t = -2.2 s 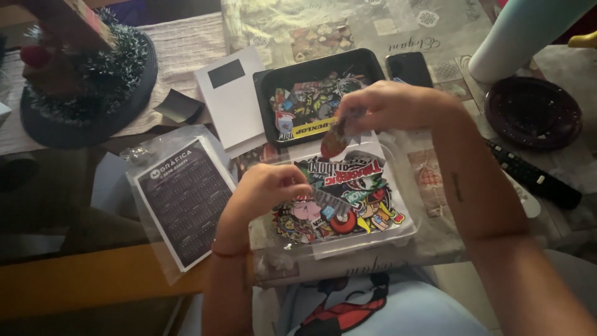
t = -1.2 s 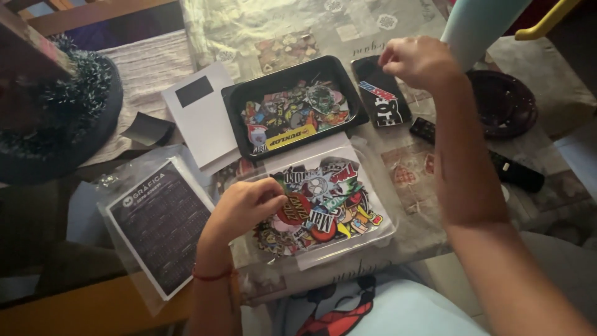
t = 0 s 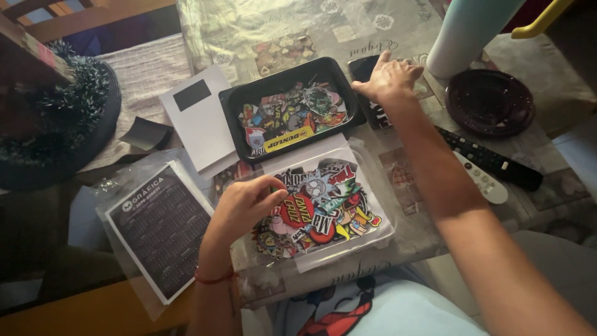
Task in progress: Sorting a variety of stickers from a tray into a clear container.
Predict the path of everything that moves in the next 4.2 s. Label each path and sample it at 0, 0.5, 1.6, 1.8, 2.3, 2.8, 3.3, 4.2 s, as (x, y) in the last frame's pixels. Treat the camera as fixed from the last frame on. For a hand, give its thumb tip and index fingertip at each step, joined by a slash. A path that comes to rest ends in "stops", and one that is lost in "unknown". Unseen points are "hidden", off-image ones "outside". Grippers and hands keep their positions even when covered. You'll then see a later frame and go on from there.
green and white character sticker: (318, 98) (318, 98) (318, 98) (315, 96) (321, 80) (323, 77) (355, 70) (366, 87)
left hand: (285, 194)/(283, 195) (282, 192)/(281, 193) (280, 190)/(280, 186) (280, 188)/(280, 185) (277, 188)/(280, 188) (277, 188)/(279, 188) (277, 187)/(280, 187) (278, 186)/(278, 182)
right hand: (350, 84)/(389, 50) (384, 71)/(387, 70) (318, 110)/(313, 85) (324, 109)/(311, 77) (329, 85)/(327, 77) (334, 86)/(328, 81) (367, 74)/(362, 71) (315, 111)/(311, 103)

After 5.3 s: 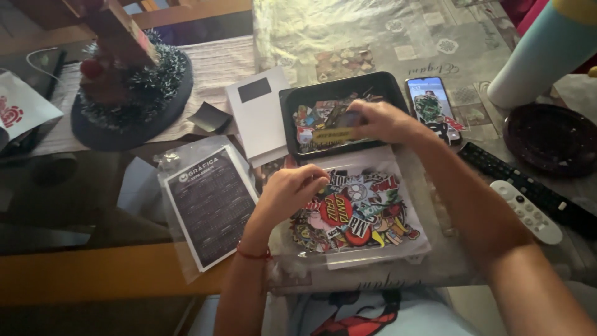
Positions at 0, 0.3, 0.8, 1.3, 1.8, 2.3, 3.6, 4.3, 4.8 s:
yellow Dunlop sticker: (336, 134) (341, 119) (326, 142) (335, 165) (344, 206) (338, 221) stops
green and black VR46 face sticker: hidden (348, 98) (337, 117) (325, 138) (336, 140) (336, 143) (327, 189) stops
round gray and orange sticker: (351, 120) (366, 104) (348, 124) (349, 147) (361, 147) (359, 153) (361, 170) (372, 195) (372, 195)
left hand: (325, 182)/(327, 178) (320, 171)/(320, 165) (308, 157)/(303, 152) (311, 166)/(311, 162) (315, 195)/(323, 191) (321, 186)/(324, 184) (312, 184)/(310, 177) (305, 167)/(306, 165) (307, 168)/(307, 164)
right hand: (349, 141)/(347, 121) (362, 125)/(359, 108) (351, 141)/(342, 123) (346, 150)/(339, 146) (356, 144)/(348, 139) (355, 147)/(347, 145) (355, 165)/(348, 165) (357, 134)/(353, 129) (338, 131)/(336, 111)

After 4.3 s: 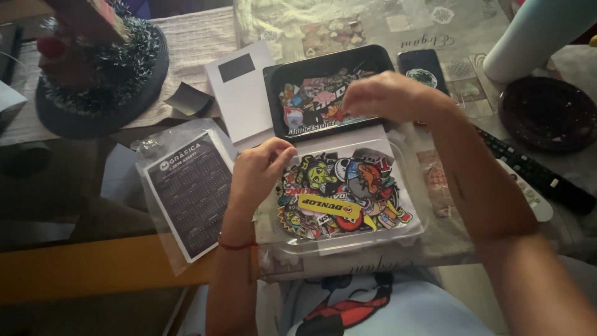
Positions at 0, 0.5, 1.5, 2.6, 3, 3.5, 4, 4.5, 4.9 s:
Gas Monkey sticker: hidden hidden hidden (344, 81) (346, 149) (338, 177) (336, 177) (334, 185) (334, 185)
black sticker with white ONC lettering: (330, 97) hidden hidden hidden hidden (318, 155) (309, 148) (305, 146) (312, 147)
left hand: (294, 151)/(294, 149) (296, 152)/(296, 147) (297, 152)/(297, 147) (294, 148)/(296, 148) (288, 147)/(288, 121) (296, 154)/(302, 130) (286, 148)/(290, 128) (282, 145)/(285, 126) (290, 148)/(293, 128)
right hand: (348, 114)/(344, 108) (328, 110)/(325, 88) (323, 114)/(324, 101) (323, 64)/(328, 63) (312, 141)/(313, 129) (319, 149)/(308, 122) (353, 173)/(353, 167) (340, 143)/(343, 154) (344, 135)/(340, 134)

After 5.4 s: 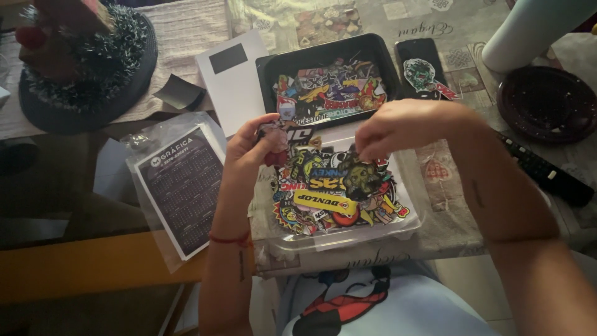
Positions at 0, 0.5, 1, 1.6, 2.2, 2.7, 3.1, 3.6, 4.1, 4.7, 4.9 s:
black sticker with white ONC lettering: (298, 133) (315, 145) (320, 152) (318, 148) (322, 145) (332, 128) (363, 178) stops
orange and red cartoon sticker: hidden hidden hidden (302, 167) (310, 163) (312, 156) (306, 150) (314, 156) (321, 149) (352, 181) (352, 183)
left hand: (276, 135)/(275, 116) (295, 147)/(301, 128) (296, 150)/(304, 132) (292, 146)/(298, 131) (291, 149)/(300, 131) (290, 148)/(298, 130) (280, 141)/(286, 125) (294, 148)/(303, 131) (293, 151)/(300, 134) (303, 180)/(309, 172) (295, 177)/(300, 166)
right hand: (363, 161)/(367, 160) (327, 150)/(329, 143) (332, 176)/(346, 161) (335, 150)/(335, 148) (347, 142)/(347, 147) (366, 121)/(358, 123) (356, 154)/(358, 150) (333, 146)/(333, 148) (343, 137)/(344, 141) (355, 164)/(359, 158) (353, 143)/(354, 139)

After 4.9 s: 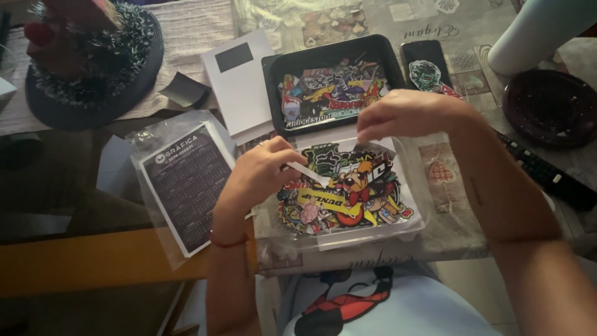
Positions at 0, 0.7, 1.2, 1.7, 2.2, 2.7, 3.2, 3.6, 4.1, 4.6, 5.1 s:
yellow Dunlop sticker: (310, 174) (314, 186) stops
small lavender sticker: (291, 108) (291, 108) (291, 108) (302, 88) (300, 125) (307, 140) (323, 141) (346, 176) stops
red and white teardrop sticker: hidden hidden hidden hidden hidden hidden (309, 159) (305, 189) stops
left hand: (300, 176)/(305, 165) (308, 182)/(306, 177) (312, 177)/(310, 166) (297, 151)/(298, 141) (293, 136)/(295, 137) (293, 145)/(299, 152) (296, 155)/(297, 159) (296, 179)/(293, 178) (301, 154)/(295, 159) (304, 149)/(302, 137) (306, 153)/(301, 133)
right hand: (360, 143)/(360, 139) (339, 105)/(338, 100) (287, 112)/(284, 93) (297, 96)/(296, 87) (310, 132)/(309, 137) (313, 149)/(298, 118) (328, 148)/(320, 140) (348, 165)/(324, 154) (304, 99)/(302, 91) (283, 109)/(285, 82) (292, 124)/(291, 93)

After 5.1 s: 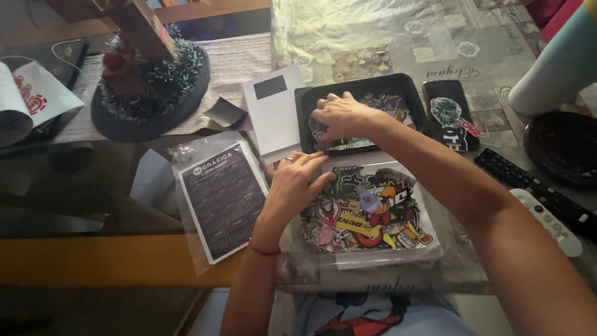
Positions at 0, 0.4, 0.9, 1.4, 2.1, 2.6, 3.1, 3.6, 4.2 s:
black and white spotted sticker bunch: hidden hidden hidden hidden (331, 125) (329, 110) (329, 85) (335, 168) (314, 158)
blue hand sticker: hidden hidden hidden hidden hidden hidden (353, 104) (368, 192) (367, 182)
left hand: (331, 176)/(328, 158) (332, 176)/(328, 159) (333, 177)/(329, 159) (333, 176)/(329, 160) (332, 177)/(328, 160) (332, 178)/(329, 161) (334, 174)/(329, 157) (331, 177)/(331, 145) (311, 162)/(309, 135)
right hand: (319, 149)/(320, 122) (319, 149)/(322, 125) (322, 150)/(324, 126) (336, 149)/(320, 129) (335, 129)/(329, 120) (333, 103)/(326, 94) (341, 77)/(340, 74) (341, 168)/(336, 156) (372, 175)/(356, 161)

